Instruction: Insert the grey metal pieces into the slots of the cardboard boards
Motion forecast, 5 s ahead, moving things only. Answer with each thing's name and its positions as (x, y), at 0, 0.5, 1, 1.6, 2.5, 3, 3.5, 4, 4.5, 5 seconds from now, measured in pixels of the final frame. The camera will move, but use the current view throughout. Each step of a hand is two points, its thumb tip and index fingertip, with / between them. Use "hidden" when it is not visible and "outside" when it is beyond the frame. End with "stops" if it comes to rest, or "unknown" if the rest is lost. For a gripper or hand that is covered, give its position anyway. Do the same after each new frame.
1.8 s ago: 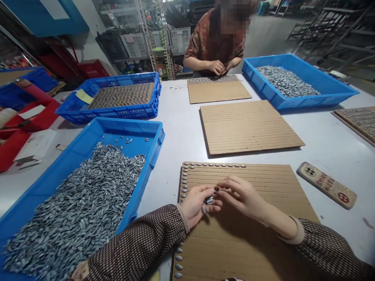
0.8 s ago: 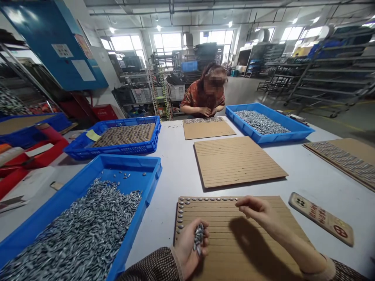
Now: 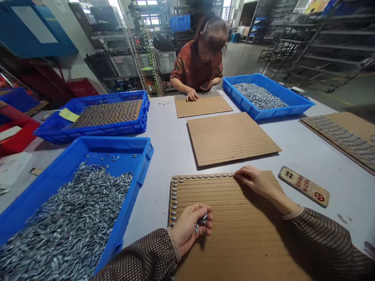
handful of grey metal pieces: (202, 221) (201, 219) (197, 213) (196, 211) (201, 216) (200, 215) (191, 208) (195, 214) stops
grey oval metal piece: hidden hidden (210, 210) (212, 213) (243, 174) stops
grey oval metal piece: hidden hidden hidden hidden hidden hidden (203, 210) (200, 205) (248, 174) (249, 173)
left hand: (208, 209)/(210, 211) (209, 213)/(208, 209) (212, 211)/(207, 211) (213, 211)/(206, 213) (206, 205)/(206, 205) (206, 200)/(202, 207) (204, 200)/(199, 207) (200, 197)/(199, 206) (205, 201)/(203, 203) (204, 200)/(200, 204)
right hand: (239, 175)/(237, 177) (240, 175)/(237, 178) (220, 208)/(214, 204) (212, 215)/(212, 215) (247, 175)/(242, 177) (238, 188)/(232, 185) (204, 212)/(204, 214) (207, 208)/(203, 207) (249, 177)/(246, 176) (253, 173)/(249, 175)

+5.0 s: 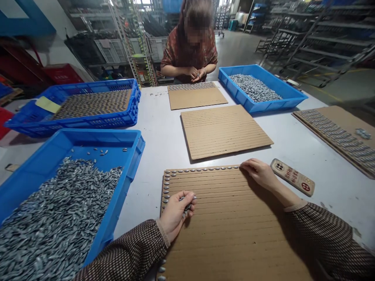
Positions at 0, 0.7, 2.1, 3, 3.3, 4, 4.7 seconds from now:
grey oval metal piece: hidden (198, 197) (247, 166) stops
grey oval metal piece: hidden hidden (198, 199) (200, 201) (202, 203) (205, 208) (252, 164)
left hand: (195, 194)/(192, 198) (197, 197)/(195, 197) (197, 197)/(198, 198) (200, 200)/(196, 199) (203, 204)/(197, 203) (206, 205)/(200, 207) (197, 202)/(197, 199)
right hand: (244, 166)/(241, 168) (245, 167)/(241, 168) (250, 166)/(247, 168) (236, 177)/(234, 176) (203, 205)/(200, 207) (207, 211)/(205, 208) (258, 166)/(251, 168)

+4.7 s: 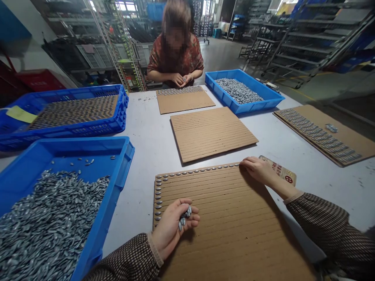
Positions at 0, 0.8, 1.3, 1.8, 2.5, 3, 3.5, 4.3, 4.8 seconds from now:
grey oval metal piece: hidden hidden (197, 200) (247, 163) (247, 162) (247, 162) (246, 163) (247, 163) (248, 166)
right hand: (246, 165)/(240, 166) (212, 200)/(204, 193) (200, 201)/(197, 199) (248, 165)/(245, 164) (251, 164)/(247, 165) (253, 165)/(248, 165) (252, 166)/(249, 168) (254, 167)/(248, 167) (265, 161)/(260, 159)

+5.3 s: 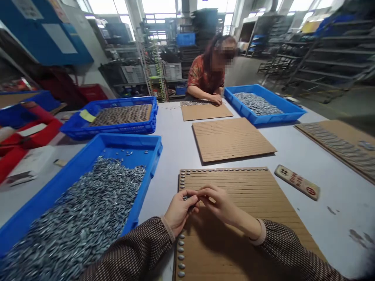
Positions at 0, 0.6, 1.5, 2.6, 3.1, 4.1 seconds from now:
handful of grey metal pieces: (188, 202) (181, 195) (188, 201) (179, 195) (172, 190) (177, 192)
grey oval metal piece: (197, 197) (192, 190) (194, 176) (187, 178) stops
grey oval metal piece: hidden hidden hidden (189, 190) (191, 179) (189, 178)
left hand: (201, 198)/(197, 196) (192, 191)/(190, 190) (188, 190)/(191, 190) (190, 190)/(187, 190) (173, 185)/(174, 180) (185, 188)/(184, 186)
right hand: (202, 199)/(196, 198) (193, 190)/(193, 189) (197, 176)/(195, 178) (192, 191)/(190, 190) (194, 182)/(191, 181) (190, 181)/(188, 180)

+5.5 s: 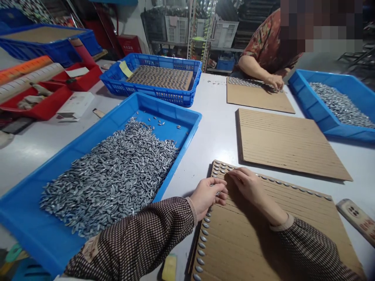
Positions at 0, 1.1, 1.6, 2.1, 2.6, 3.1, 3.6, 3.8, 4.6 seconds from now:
handful of grey metal pieces: (216, 191) (213, 187) (214, 191) (216, 192) (203, 174) (207, 178) (211, 183) (209, 181) (203, 172)
grey oval metal piece: hidden hidden (216, 181) (224, 181) (231, 177) (221, 175) hidden hidden hidden
grey oval metal piece: hidden hidden hidden hidden hidden hidden (222, 175) (221, 180) (233, 176)
left hand: (226, 186)/(225, 184) (226, 186)/(226, 185) (214, 170)/(225, 177) (224, 179)/(227, 182) (212, 168)/(214, 171) (208, 171)/(209, 167) (220, 177)/(222, 175) (222, 178)/(219, 177) (208, 171)/(211, 166)
right hand: (233, 175)/(229, 174) (226, 175)/(224, 176) (226, 184)/(219, 179) (229, 187)/(224, 186) (235, 183)/(230, 182) (225, 179)/(221, 178) (230, 179)/(225, 175) (227, 182)/(223, 180) (239, 183)/(233, 180)

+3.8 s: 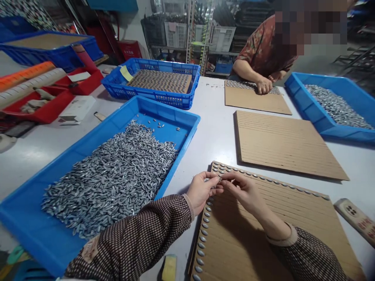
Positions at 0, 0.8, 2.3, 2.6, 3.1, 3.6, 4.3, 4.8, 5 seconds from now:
handful of grey metal pieces: (209, 182) (203, 172) (212, 186) (211, 183) (205, 174) (208, 177) stops
grey oval metal piece: (220, 180) (232, 176) hidden hidden (229, 173) stops
grey oval metal piece: hidden hidden (219, 179) (223, 181) (225, 180) (222, 179) (226, 178) stops
left hand: (221, 179)/(218, 178) (207, 171)/(210, 167) (219, 175)/(221, 175) (224, 179)/(222, 184) (206, 171)/(208, 166) (212, 171)/(212, 168) (225, 183)/(221, 180) (210, 171)/(210, 167) (212, 170)/(210, 168)
right hand: (226, 182)/(222, 180) (238, 183)/(232, 180) (224, 182)/(218, 180) (228, 184)/(223, 182) (230, 184)/(224, 183) (225, 185)/(220, 184) (224, 182)/(221, 183) (233, 186)/(227, 185) (232, 186)/(226, 184)

